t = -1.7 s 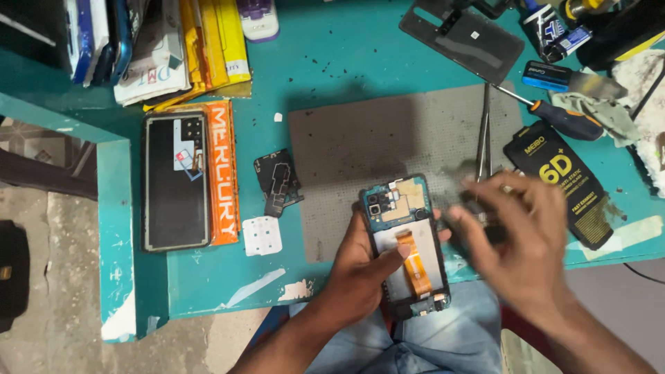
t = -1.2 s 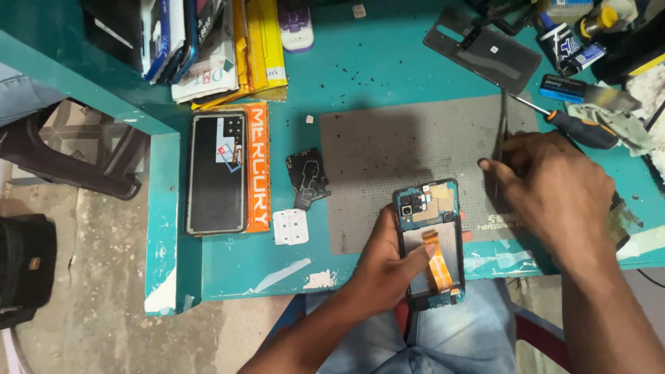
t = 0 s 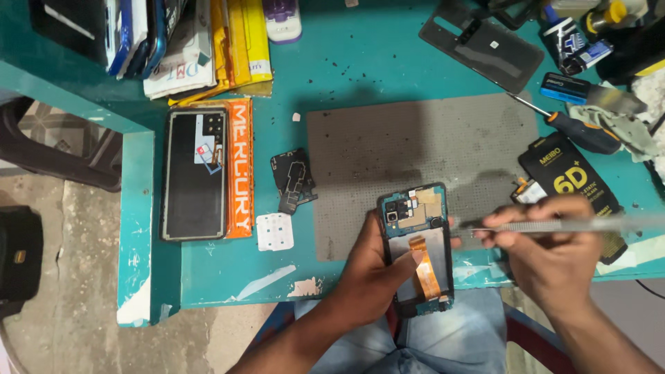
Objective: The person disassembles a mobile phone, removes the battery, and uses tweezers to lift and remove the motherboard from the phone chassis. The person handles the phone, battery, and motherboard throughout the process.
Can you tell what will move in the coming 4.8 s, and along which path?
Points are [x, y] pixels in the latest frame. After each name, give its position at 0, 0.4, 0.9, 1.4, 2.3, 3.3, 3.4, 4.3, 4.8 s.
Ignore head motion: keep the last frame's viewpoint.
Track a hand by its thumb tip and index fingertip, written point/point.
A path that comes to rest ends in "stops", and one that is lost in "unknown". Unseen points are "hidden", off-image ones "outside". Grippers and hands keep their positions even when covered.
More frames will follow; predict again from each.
metal tweezers: [566, 224] [528, 270] [508, 286] [521, 292] [525, 308] [458, 323] [457, 326] [477, 319] [479, 317]
blue phone motherboard: [414, 210] [409, 205] [410, 205] [418, 211] [428, 216] [410, 207] [414, 207] [427, 219] [426, 219]
right hand: [507, 235]/[527, 214] [484, 266]/[493, 253] [465, 265]/[472, 259] [468, 271]/[475, 261] [462, 297]/[473, 278] [427, 276]/[437, 265] [425, 279]/[436, 264] [457, 287]/[468, 270] [456, 283]/[465, 266]

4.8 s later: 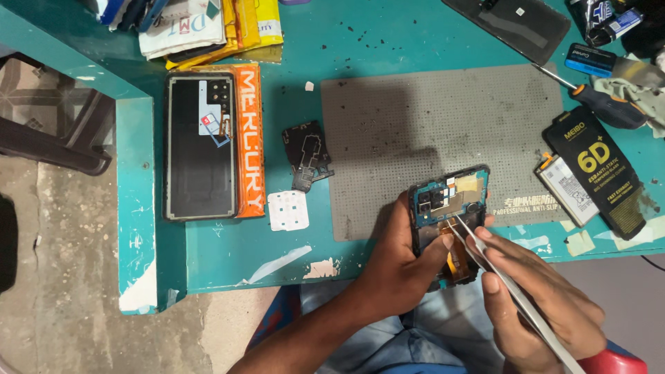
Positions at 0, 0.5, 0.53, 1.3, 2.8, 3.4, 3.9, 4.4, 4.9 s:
opened black phone chassis: [448, 229] [445, 227] [445, 227] [440, 230] [438, 241] [438, 241] [441, 235] stops
metal tweezers: [519, 298] [520, 294] [520, 294] [511, 288] [497, 285] [496, 285] [571, 223] [499, 164] [501, 160]
blue phone motherboard: [449, 197] [445, 194] [445, 194] [437, 184] [435, 181] [435, 182] [437, 187] [440, 187] [444, 190]
left hand: [448, 237]/[444, 197] [444, 237]/[438, 194] [444, 237]/[438, 193] [445, 230]/[439, 190] [427, 217]/[438, 185] [428, 207]/[440, 184] [437, 215]/[440, 196] stops
right hand: [486, 264]/[495, 246] [487, 255]/[497, 236] [487, 254]/[496, 236] [478, 247]/[489, 230] [448, 272]/[461, 243] [449, 276]/[462, 246] [527, 200]/[544, 179] [515, 183]/[499, 154] [478, 202]/[477, 195]

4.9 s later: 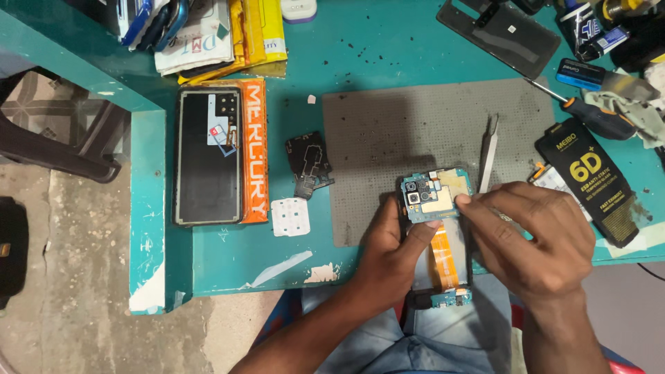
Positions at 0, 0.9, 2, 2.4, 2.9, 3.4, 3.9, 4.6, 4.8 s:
opened black phone chassis: [436, 240] [444, 246] [452, 251] [448, 250] [446, 250] [441, 247] [437, 244] [434, 242] [432, 238]
blue phone motherboard: [436, 195] [443, 100] [453, 95] [450, 95] [438, 101] [436, 107] [433, 115] stops
left hand: [434, 223]/[432, 204] [441, 230]/[451, 202] [449, 236]/[454, 214] [444, 238]/[454, 209] [445, 234]/[452, 209] [440, 227]/[446, 207] [436, 224]/[442, 202] [434, 225]/[436, 203] [431, 224]/[434, 203]
right hand: [468, 206]/[465, 198] [471, 110]/[469, 106] [478, 109]/[474, 102] [475, 108]/[474, 101] [471, 120]/[464, 107] [465, 125]/[458, 110] [463, 139]/[454, 118] [490, 207]/[493, 203] [476, 268]/[490, 249]

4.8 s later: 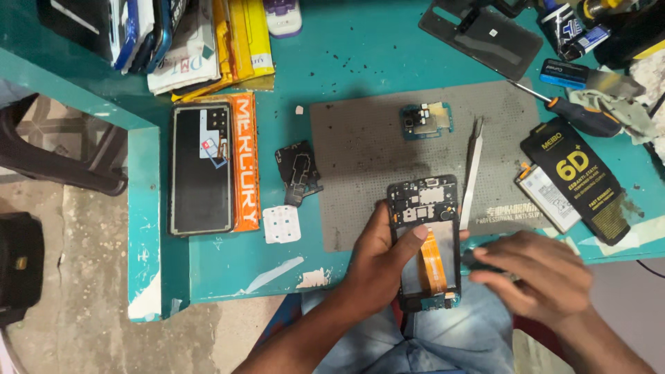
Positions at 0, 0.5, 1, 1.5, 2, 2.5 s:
left hand: [423, 229]/[426, 209] [416, 221]/[417, 192] [416, 254]/[420, 188] [440, 246]/[426, 196] [436, 247]/[424, 194] [429, 246]/[427, 196]
right hand: [469, 272]/[483, 253] [452, 316]/[457, 263] [459, 295]/[457, 261] [462, 296]/[455, 260] [460, 293]/[454, 257] [461, 289]/[456, 257]

